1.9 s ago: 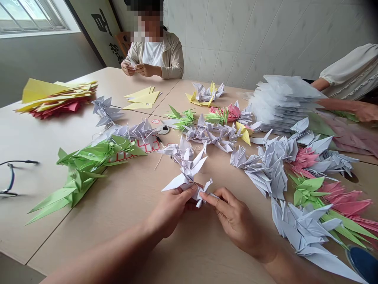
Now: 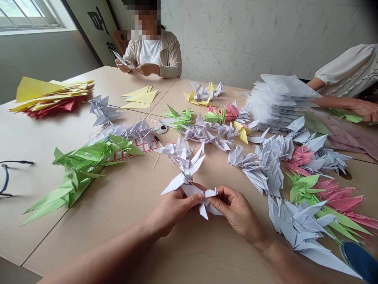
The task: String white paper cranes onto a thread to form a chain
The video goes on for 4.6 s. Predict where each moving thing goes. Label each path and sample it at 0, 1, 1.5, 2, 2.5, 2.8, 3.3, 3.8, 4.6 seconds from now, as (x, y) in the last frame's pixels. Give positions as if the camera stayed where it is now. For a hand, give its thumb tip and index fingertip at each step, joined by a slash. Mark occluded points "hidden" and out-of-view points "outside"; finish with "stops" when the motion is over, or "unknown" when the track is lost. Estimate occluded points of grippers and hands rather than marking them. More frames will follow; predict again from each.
chain of white paper cranes: (191, 175) (210, 209) (212, 225) (199, 210) (191, 192) (190, 199) (201, 207) (176, 228) (195, 226)
left hand: (208, 192)/(209, 194) (178, 166)/(190, 171) (201, 181)/(199, 179) (196, 173)/(200, 180) (167, 149)/(186, 162) (169, 152)/(176, 159) (178, 186)/(193, 167) (178, 171)/(185, 173) (191, 188)/(190, 190)
right hand: (207, 197)/(208, 200) (220, 247)/(210, 241) (242, 197)/(234, 189) (226, 200)/(215, 178) (206, 230)/(205, 208) (222, 225)/(216, 221) (233, 195)/(229, 183) (186, 181)/(178, 175) (197, 170)/(196, 173)

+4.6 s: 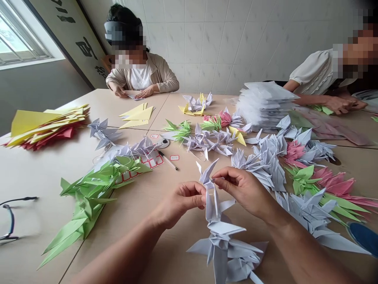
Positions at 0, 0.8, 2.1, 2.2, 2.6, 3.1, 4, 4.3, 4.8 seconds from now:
chain of white paper cranes: (221, 233) (228, 241) (226, 238) (226, 238) (215, 225) (208, 214) (202, 197) (201, 200) (205, 202)
left hand: (210, 197)/(208, 199) (222, 216)/(215, 213) (218, 223)/(214, 179) (221, 226)/(223, 198) (207, 194)/(206, 191) (199, 183)/(195, 176) (185, 173)/(186, 172) stops
right hand: (211, 179)/(210, 182) (217, 192)/(214, 198) (237, 167)/(233, 165) (236, 169)/(232, 166) (231, 166)/(227, 167) (231, 166)/(224, 167) (228, 169)/(223, 162) (226, 169)/(221, 161) (219, 222)/(218, 224)

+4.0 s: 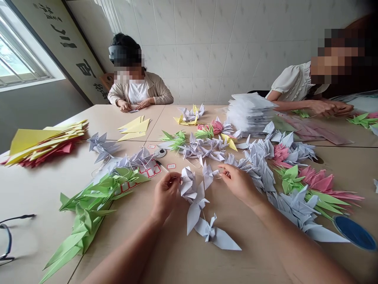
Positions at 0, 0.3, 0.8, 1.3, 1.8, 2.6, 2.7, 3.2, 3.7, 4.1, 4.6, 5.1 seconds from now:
chain of white paper cranes: (199, 202) (197, 204) (201, 205) (204, 203) (210, 195) (210, 194) (209, 195) (212, 196) (212, 196) (213, 199) (215, 205) (213, 202)
left hand: (181, 179)/(183, 178) (182, 179)/(183, 176) (183, 178)/(182, 179) (183, 176)/(182, 179) (182, 175)/(180, 176) (185, 178)/(183, 176) (186, 178)/(184, 174) (188, 180)/(187, 179) (188, 180)/(189, 184) (191, 181)/(190, 183) stops
right hand: (222, 173)/(217, 168) (218, 173)/(213, 166) (215, 223)/(214, 226) (217, 221)/(218, 228) (238, 205)/(229, 207) (236, 202)/(236, 200) (235, 201)/(235, 201) (229, 200)/(221, 196) (227, 203)/(220, 200) (226, 211)/(218, 203) (224, 215)/(216, 203) (223, 213)/(215, 204)

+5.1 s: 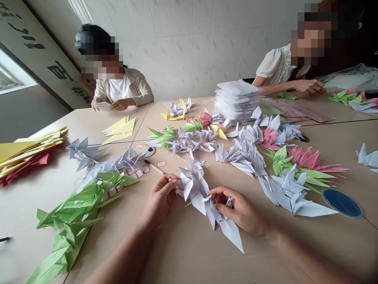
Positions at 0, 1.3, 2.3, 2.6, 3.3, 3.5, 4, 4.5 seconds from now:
chain of white paper cranes: (204, 196) (201, 191) (203, 188) (203, 189) (204, 186) (204, 186) (199, 181) (202, 181)
left hand: (180, 179)/(179, 180) (190, 175)/(191, 174) (186, 173)/(191, 171) (186, 173)/(191, 173) (174, 163)/(178, 165) (174, 167)/(177, 171) (168, 163)/(178, 161) (198, 198)/(199, 180)
right hand: (215, 205)/(207, 197) (203, 177)/(200, 173) (201, 176)/(200, 176) (199, 181)/(200, 183) (208, 180)/(209, 187) (207, 180)/(209, 185) (207, 179)/(203, 180) (209, 185)/(207, 183)

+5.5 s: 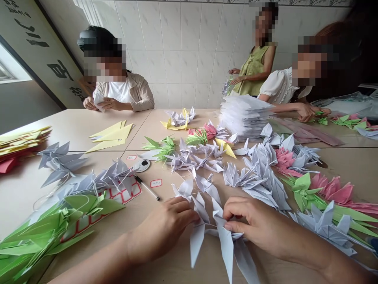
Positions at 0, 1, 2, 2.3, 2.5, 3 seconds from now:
chain of white paper cranes: (210, 217) (214, 211) (213, 213) (212, 208) (211, 208) (207, 220)
left hand: (193, 218)/(200, 226) (199, 221)/(204, 207) (196, 210)/(199, 211) (193, 207)/(197, 208) (192, 204)/(194, 206) (204, 234)/(206, 233)
right hand: (226, 223)/(229, 231) (230, 224)/(225, 221) (232, 218)/(230, 228) (239, 211)/(237, 224) (242, 214)/(244, 230) (234, 245)/(223, 235)

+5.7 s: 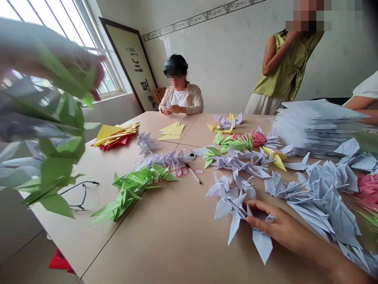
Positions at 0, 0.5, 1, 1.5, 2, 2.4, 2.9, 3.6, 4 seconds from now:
chain of white paper cranes: (237, 207) (239, 205) (237, 204) (239, 205) (232, 218) (228, 222) (230, 228) (230, 225) (231, 223)
chain of green and white paper cranes: hidden (125, 183) (151, 159) stops
right hand: (245, 214)/(240, 207) (245, 214)/(241, 205) (245, 215)/(240, 205) (265, 235)/(253, 214) (267, 248)/(260, 241) (248, 205)/(243, 195) (239, 203)/(237, 208) (243, 204)/(248, 213) (268, 192)/(268, 202)

